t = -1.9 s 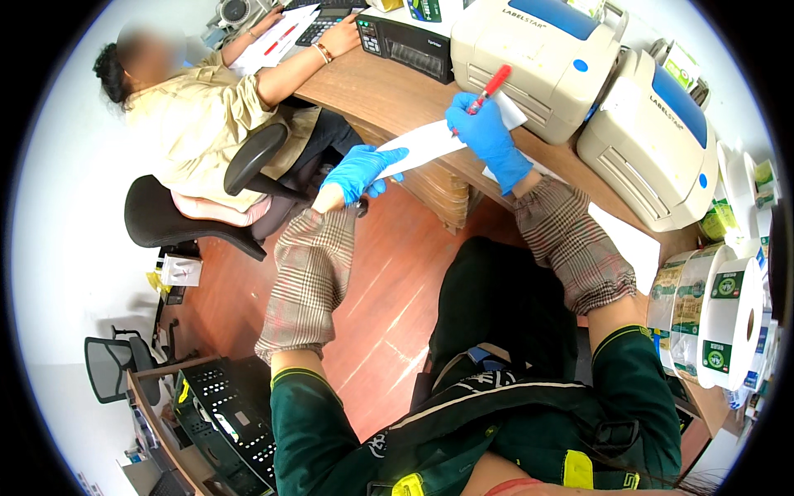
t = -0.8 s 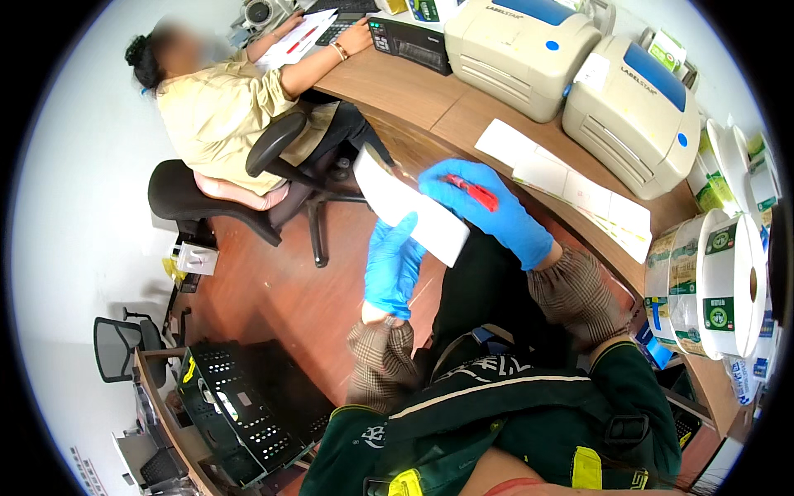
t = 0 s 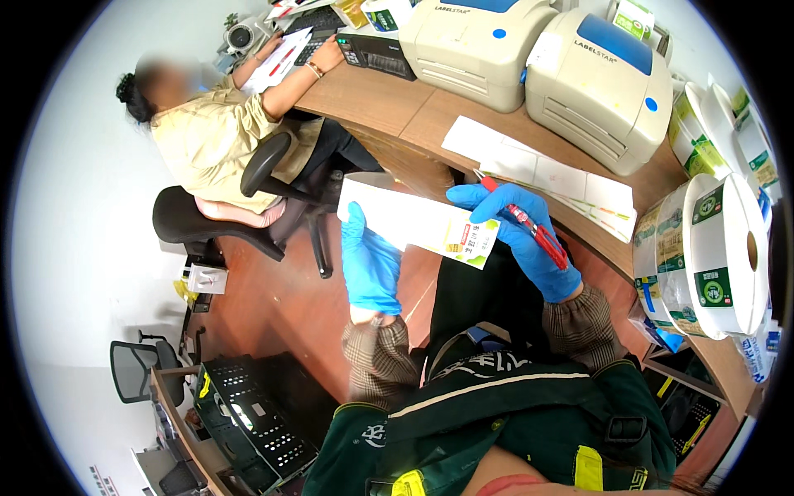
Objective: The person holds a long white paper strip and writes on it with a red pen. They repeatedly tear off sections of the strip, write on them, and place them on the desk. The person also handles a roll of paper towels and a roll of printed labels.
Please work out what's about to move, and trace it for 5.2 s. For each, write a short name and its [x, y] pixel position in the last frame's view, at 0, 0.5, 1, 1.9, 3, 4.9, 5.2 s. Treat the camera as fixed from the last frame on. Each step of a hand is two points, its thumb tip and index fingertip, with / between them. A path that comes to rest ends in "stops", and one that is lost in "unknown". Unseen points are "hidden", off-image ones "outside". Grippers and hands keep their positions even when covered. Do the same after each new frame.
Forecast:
red pen: [524, 219] [531, 212] [540, 213] [487, 229] [466, 153] [575, 222] [575, 220]
folded white-backed label strip: [417, 221] [404, 224] [411, 231] [380, 227] [370, 106] [401, 106] [401, 106]
left hand: [353, 207]/[366, 187] [314, 222]/[326, 191] [309, 236]/[319, 201] [341, 235]/[340, 206] [405, 118]/[403, 102] [498, 196]/[509, 174] [438, 146]/[441, 106]
right hand: [489, 220]/[481, 218] [495, 209]/[482, 211] [503, 212]/[495, 213] [448, 231]/[421, 201] [439, 136]/[450, 128] [555, 206]/[554, 175] [554, 206]/[552, 175]

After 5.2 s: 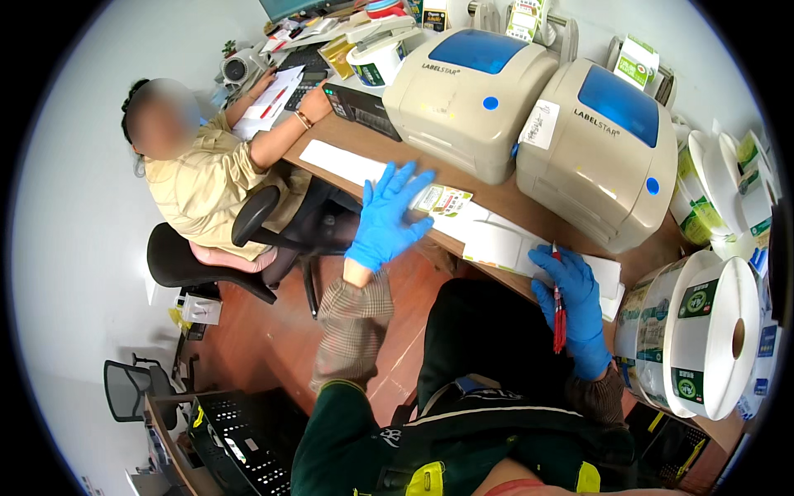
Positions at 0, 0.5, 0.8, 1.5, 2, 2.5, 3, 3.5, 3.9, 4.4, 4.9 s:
red pen: [558, 300] [562, 298] [425, 215] [533, 244] [633, 231] [554, 260] [453, 344] [469, 259] [482, 290] [495, 234] [525, 243]
folded white-backed label strip: [385, 177] [356, 153] [377, 167] [380, 254] [458, 283] [412, 321] [415, 365] [407, 320] [366, 266] [378, 204] [400, 189]
left hand: [423, 216]/[427, 174] [376, 174]/[378, 167] [396, 188]/[406, 180] [343, 268]/[346, 246] [384, 316]/[391, 289] [354, 307]/[351, 284] [439, 329]/[453, 307] [415, 290]/[445, 278] [302, 215]/[321, 191] [319, 170]/[338, 151] [332, 166]/[349, 148]
right hand: [538, 283]/[538, 254] [539, 275]/[539, 244] [424, 207]/[401, 183] [451, 221]/[448, 203] [561, 207]/[555, 180] [494, 261]/[497, 243] [441, 322]/[424, 306] [429, 255]/[410, 234] [449, 286]/[444, 270] [469, 225]/[463, 205] [504, 211]/[493, 190]

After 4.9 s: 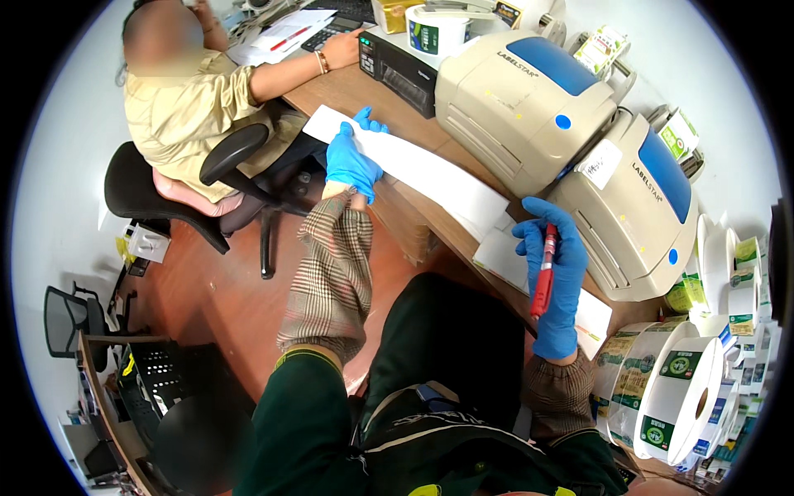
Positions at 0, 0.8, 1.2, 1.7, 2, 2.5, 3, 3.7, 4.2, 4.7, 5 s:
red pen: [546, 269] [547, 305] [545, 291] [499, 358] [471, 411] [406, 436] [374, 412] [395, 390] [402, 218] [401, 203] [365, 258]
folded white-backed label strip: [412, 167] [384, 142] [303, 170] [373, 294] [427, 379] [374, 401] [346, 392] [378, 384] [392, 386] [384, 379] [366, 362]
left hand: [345, 120]/[369, 107] [312, 125]/[326, 103] [229, 161]/[240, 133] [362, 252]/[399, 248] [431, 384]/[444, 370] [389, 384]/[400, 375] [379, 372]/[393, 362] [390, 396]/[403, 398] [404, 391]/[416, 394] [398, 385]/[408, 391] [375, 367]/[383, 371]
right hand: [534, 231]/[530, 206] [525, 295]/[548, 256] [523, 274]/[551, 242] [467, 337]/[492, 302] [448, 390]/[444, 372] [391, 426]/[391, 418] [357, 399]/[359, 391] [365, 364]/[363, 351] [398, 203]/[388, 179] [402, 183]/[410, 158] [353, 237]/[352, 216]

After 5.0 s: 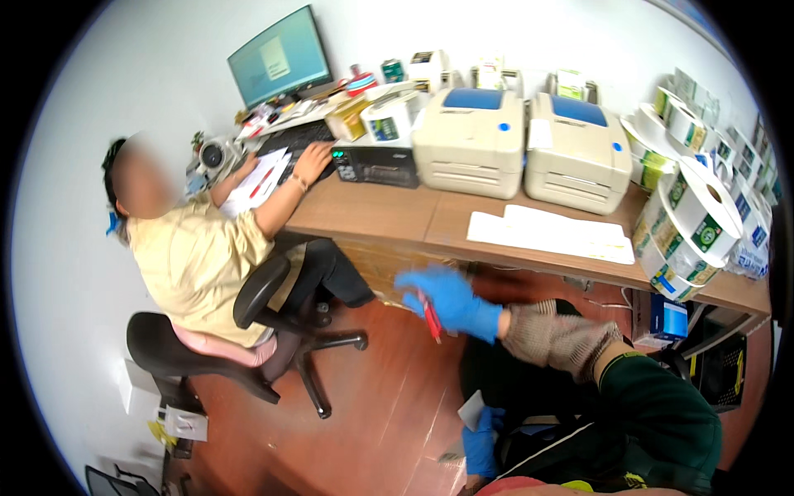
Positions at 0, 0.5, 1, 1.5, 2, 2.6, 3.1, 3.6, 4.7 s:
red pen: [429, 312] [588, 350] [645, 292] [495, 230] [507, 231] [496, 237] [480, 240] [491, 234] [489, 237]
folded white-backed label strip: [473, 412] [548, 365] [528, 349] [494, 366] [499, 369] [502, 371] [501, 372] [503, 370] [507, 369]
left hand: [484, 409]/[492, 410] [551, 367]/[551, 364] [537, 340]/[551, 338] [498, 354]/[507, 346] [503, 358]/[510, 350] [507, 359]/[514, 350] [504, 361]/[511, 351] [507, 359]/[514, 347] [510, 358]/[517, 347]
right hand: [411, 301]/[401, 286] [564, 348]/[554, 345] [609, 268]/[593, 261] [500, 218]/[486, 203] [501, 220]/[491, 207] [493, 225]/[484, 212] [480, 232]/[479, 224] [480, 223]/[488, 227] [486, 231]/[482, 224]

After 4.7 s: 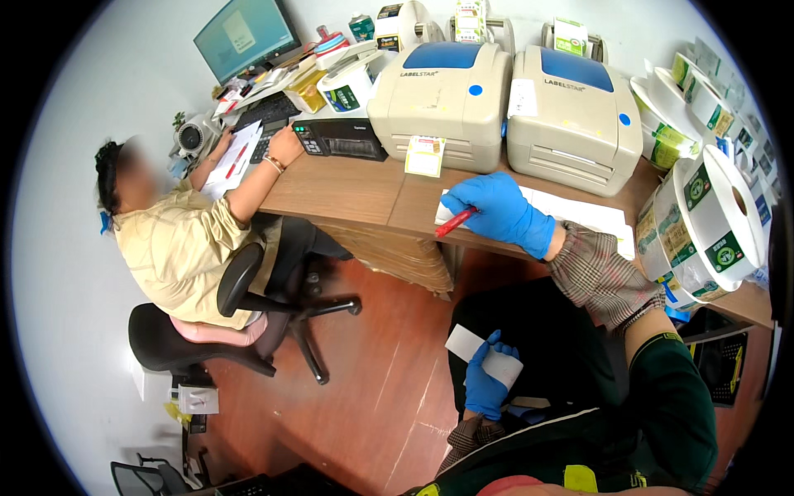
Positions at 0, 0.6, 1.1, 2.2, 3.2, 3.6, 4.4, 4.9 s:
red pen: [458, 219] [453, 220] [456, 218] [457, 218] [429, 163] [429, 231] [479, 268] [537, 314]
folded white-backed label strip: [484, 356] [480, 356] [482, 356] [482, 356] [454, 352] [394, 388] [252, 182] [325, 193]
long green printed label strip: [424, 156] [424, 156] [424, 156] [424, 156] [411, 231] [405, 251] [437, 268] [431, 267]
left hand: [488, 345]/[496, 332] [485, 345]/[493, 332] [486, 345]/[495, 332] [487, 345]/[496, 332] [458, 339]/[465, 325] [389, 369]/[394, 354] [184, 172]/[194, 149] [294, 180]/[301, 172]
right hand: [455, 212]/[449, 205] [450, 212]/[445, 207] [448, 208]/[450, 206] [452, 207]/[446, 202] [412, 188]/[411, 189] [406, 254]/[409, 257] [453, 289]/[439, 291] [500, 343]/[483, 338]

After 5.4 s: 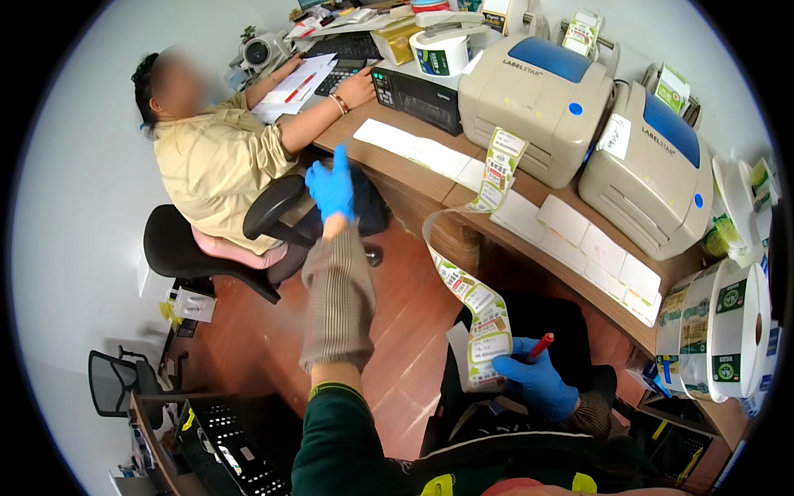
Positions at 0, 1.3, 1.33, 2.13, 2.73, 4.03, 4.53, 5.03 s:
red pen: [538, 348] [482, 272] [488, 271] [482, 365] [483, 410] [520, 376] [540, 389] [616, 355]
long green printed label strip: [457, 275] [386, 346] [388, 347] [427, 342] [433, 437] [465, 368] [467, 382] [460, 335]
left hand: [349, 151]/[335, 159] [273, 468]/[262, 449] [272, 463]/[261, 445] [387, 320]/[396, 306] [424, 420]/[419, 377] [388, 325]/[404, 336] [432, 355]/[442, 329] [372, 298]/[376, 261]
right hand: [494, 361]/[483, 352] [454, 287]/[445, 293] [458, 287]/[450, 292] [449, 385]/[440, 375] [468, 430]/[446, 420] [494, 395]/[492, 397] [523, 399]/[522, 390] [598, 370]/[594, 366]

